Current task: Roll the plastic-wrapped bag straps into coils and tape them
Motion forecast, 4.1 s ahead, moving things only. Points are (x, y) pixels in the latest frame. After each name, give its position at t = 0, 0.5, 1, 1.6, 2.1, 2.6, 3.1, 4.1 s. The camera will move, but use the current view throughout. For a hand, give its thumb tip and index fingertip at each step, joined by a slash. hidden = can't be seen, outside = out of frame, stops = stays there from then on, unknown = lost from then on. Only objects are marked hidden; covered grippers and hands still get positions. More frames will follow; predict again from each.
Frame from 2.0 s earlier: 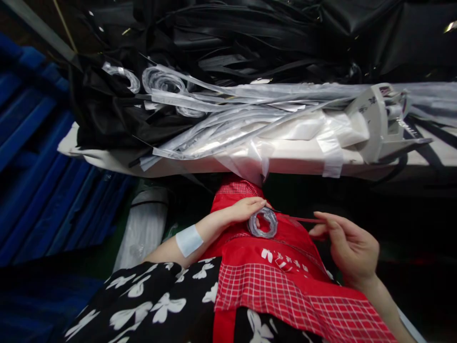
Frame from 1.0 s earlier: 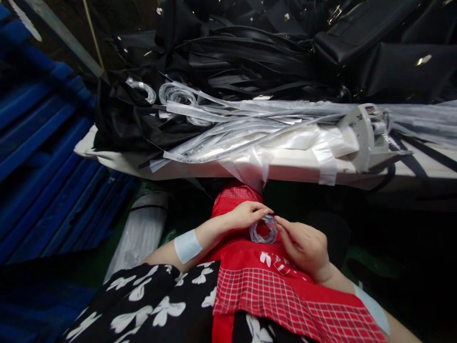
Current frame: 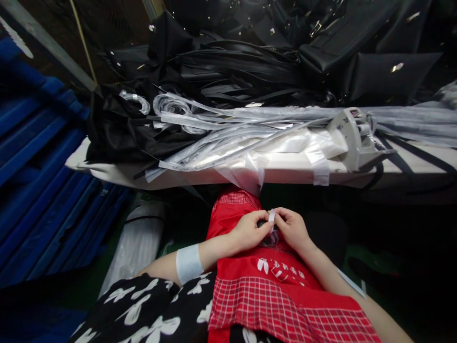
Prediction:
plastic-wrapped black strap: (269, 232) (272, 233) (271, 232) (271, 216) (280, 208) (287, 209) (285, 210) (286, 216)
white tape strip: (272, 218) (276, 223) (274, 226) (275, 211) (284, 201) (293, 203) (292, 206) (279, 212)
left hand: (274, 222)/(273, 229) (277, 223)/(276, 228) (277, 232)/(274, 220) (284, 221)/(285, 218) (286, 203)/(289, 197) (297, 197)/(298, 195) (299, 205)/(297, 198) (284, 213)/(283, 212)
right hand: (272, 214)/(268, 219) (276, 212)/(271, 218) (275, 228)/(272, 226) (285, 221)/(273, 210) (292, 217)/(285, 196) (300, 209)/(292, 195) (300, 209)/(289, 196) (397, 146)/(389, 153)

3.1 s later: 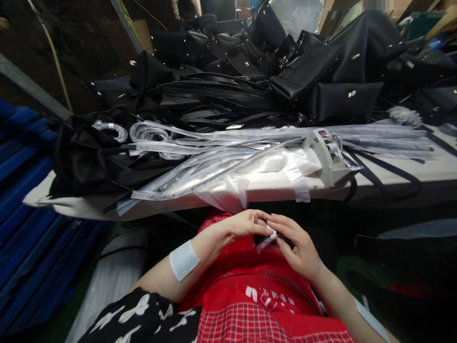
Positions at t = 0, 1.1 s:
white tape strip: (272, 234) (261, 239)
left hand: (277, 235)/(277, 224) (265, 242)/(267, 238)
right hand: (280, 236)/(267, 223) (362, 166)/(357, 171)

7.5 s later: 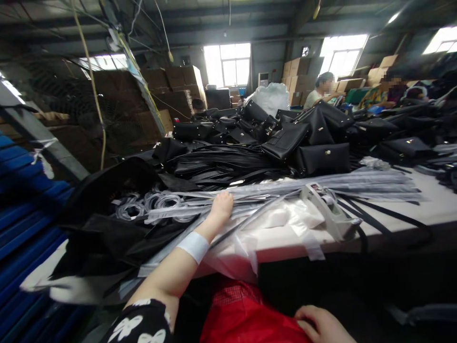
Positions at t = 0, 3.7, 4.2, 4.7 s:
left hand: (231, 202)/(234, 203) (229, 234)/(230, 228) stops

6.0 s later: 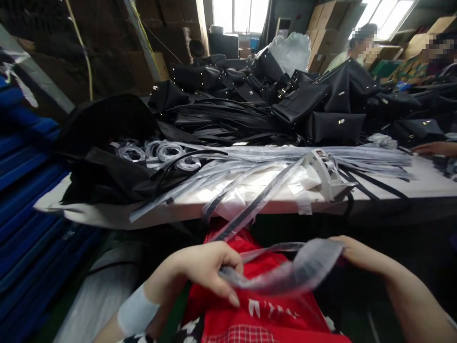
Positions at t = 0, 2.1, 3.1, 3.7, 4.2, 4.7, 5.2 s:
plastic-wrapped black strap: (286, 274) (254, 242) (241, 271) (236, 276) (227, 290) (236, 275) (196, 212)
left hand: (239, 307)/(236, 286) (217, 218)/(226, 230) unknown

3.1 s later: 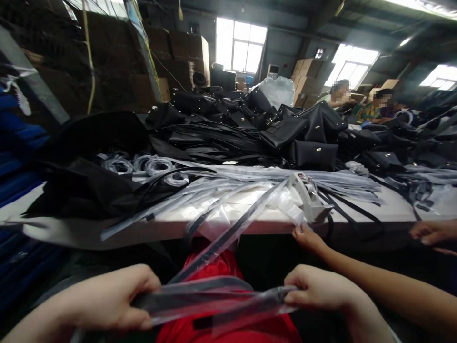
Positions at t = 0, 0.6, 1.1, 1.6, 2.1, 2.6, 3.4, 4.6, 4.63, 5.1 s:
plastic-wrapped black strap: (218, 301) (211, 306) (198, 323) (211, 305) (175, 229) (245, 258) (229, 235) (225, 238) (220, 229) (230, 273)
right hand: (288, 299)/(298, 305) (246, 300)/(244, 293) unknown

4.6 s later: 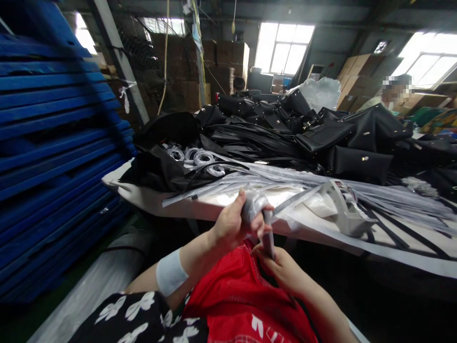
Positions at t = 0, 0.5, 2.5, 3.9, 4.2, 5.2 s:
plastic-wrapped black strap: (257, 212) (260, 250) (264, 256) (258, 196) (257, 195) (256, 278)
white tape strip: hidden hidden hidden (271, 168) (286, 149) hidden
left hand: (245, 193)/(270, 217) (267, 235)/(256, 268) (268, 242)/(270, 247) (259, 186)/(263, 189) (260, 186)/(263, 188) (262, 257)/(265, 266)
right hand: (257, 256)/(252, 262) (284, 244)/(286, 258) (278, 225)/(278, 231) (276, 169)/(276, 172) (290, 159)/(288, 160) (266, 275)/(271, 284)

